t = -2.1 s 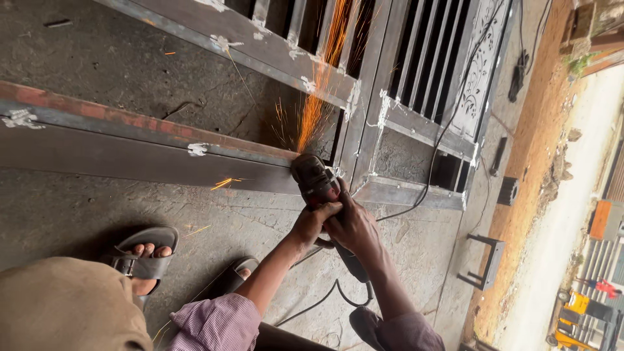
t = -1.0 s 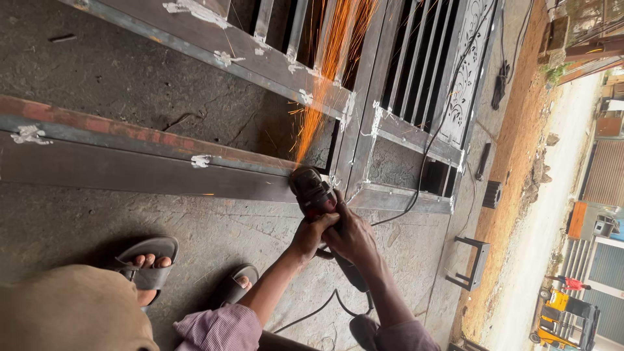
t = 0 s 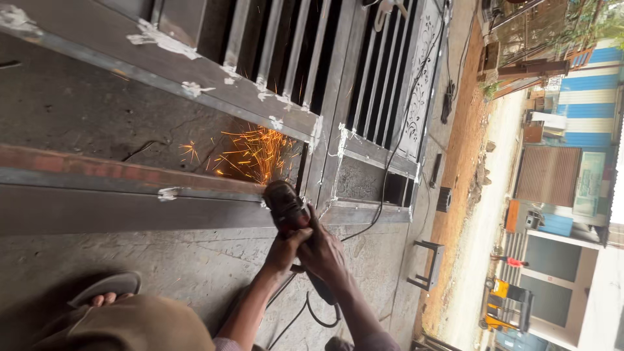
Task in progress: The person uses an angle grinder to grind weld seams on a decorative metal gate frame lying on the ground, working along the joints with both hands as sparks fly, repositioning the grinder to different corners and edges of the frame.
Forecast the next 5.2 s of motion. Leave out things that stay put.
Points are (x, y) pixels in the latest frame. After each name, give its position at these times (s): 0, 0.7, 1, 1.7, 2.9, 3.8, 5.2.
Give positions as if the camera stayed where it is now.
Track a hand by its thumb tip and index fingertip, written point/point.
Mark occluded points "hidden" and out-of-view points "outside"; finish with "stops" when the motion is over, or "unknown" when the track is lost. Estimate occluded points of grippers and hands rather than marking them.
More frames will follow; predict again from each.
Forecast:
red and black corded angle grinder: (295, 225) (330, 255) (324, 246) (331, 259) (329, 258) (326, 247) (324, 243)
left hand: (310, 228)/(313, 218) (341, 254)/(335, 269) (333, 246)/(330, 256) (341, 259)/(339, 266) (340, 257)/(338, 273) (336, 249)/(338, 260) (336, 246)/(339, 255)
right hand: (301, 240)/(315, 205) (330, 259)/(341, 238) (323, 255)/(337, 231) (330, 267)/(343, 240) (329, 267)/(338, 240) (327, 258)/(336, 229) (326, 255)/(337, 226)

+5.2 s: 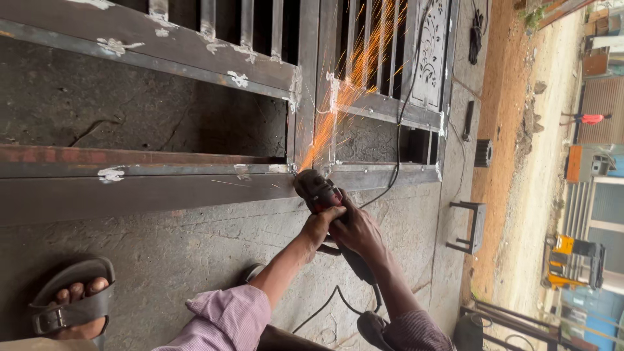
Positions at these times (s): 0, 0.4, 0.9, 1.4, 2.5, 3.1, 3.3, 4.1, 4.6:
red and black corded angle grinder: (330, 206) (330, 205) (328, 202) (330, 195) (324, 195) (324, 188) (325, 190) (321, 197) (328, 196)
left hand: (341, 206)/(349, 217) (343, 207)/(348, 214) (342, 199)/(350, 211) (344, 194)/(351, 205) (340, 196)/(345, 205) (335, 189)/(340, 195) (338, 188)/(346, 191) (336, 193)/(342, 191) (341, 195)/(347, 201)
right hand: (332, 218)/(342, 186) (332, 220)/(341, 184) (333, 215)/(341, 180) (334, 209)/(343, 176) (329, 209)/(339, 174) (328, 203)/(339, 164) (328, 204)/(342, 165) (328, 213)/(337, 170) (330, 211)/(344, 172)

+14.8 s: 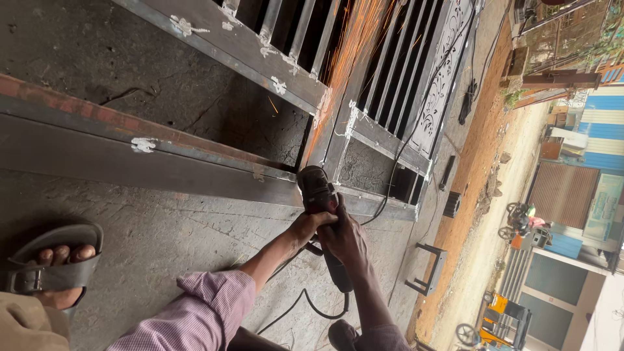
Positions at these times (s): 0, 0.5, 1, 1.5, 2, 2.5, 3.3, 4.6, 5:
red and black corded angle grinder: (323, 210) (319, 214) (321, 213) (318, 216) (319, 219) (316, 219) (317, 221) (322, 236) (321, 240)
left hand: (338, 213)/(342, 216) (331, 218)/(334, 216) (329, 218)/(331, 222) (328, 221)/(327, 232) (332, 223)/(333, 228) (331, 221)/(335, 221) (331, 224)/(335, 222) (334, 241)/(335, 250) (334, 244)/(336, 246)
right hand: (321, 225)/(342, 193) (320, 227)/(338, 194) (324, 227)/(342, 200) (320, 231)/(338, 200) (322, 233)/(335, 207) (319, 232)/(335, 205) (320, 236)/(336, 207) (326, 251)/(342, 221) (324, 253)/(340, 225)

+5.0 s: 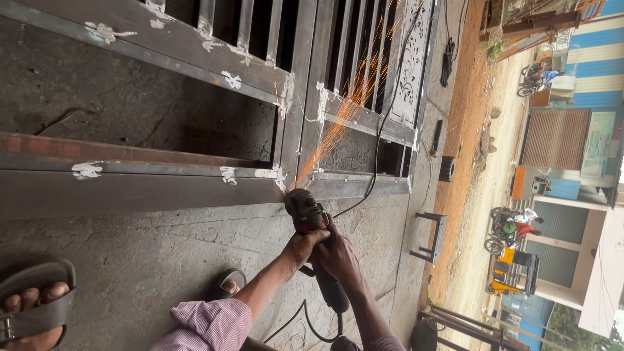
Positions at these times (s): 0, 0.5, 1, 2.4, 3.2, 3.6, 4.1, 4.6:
red and black corded angle grinder: (313, 229) (313, 229) (317, 226) (316, 227) (312, 225) (313, 228) (318, 243) (315, 237)
left hand: (326, 231)/(330, 232) (325, 232)/(327, 242) (329, 230)/(334, 240) (327, 232)/(330, 239) (326, 229)/(330, 229) (323, 235)/(327, 235) (332, 250)/(334, 246) (327, 244)/(330, 243)
right hand: (317, 242)/(330, 211) (317, 243)/(330, 210) (321, 240)/(334, 210) (322, 242)/(332, 207) (315, 243)/(330, 207) (315, 245)/(330, 210) (319, 258)/(336, 225) (319, 253)/(334, 219)

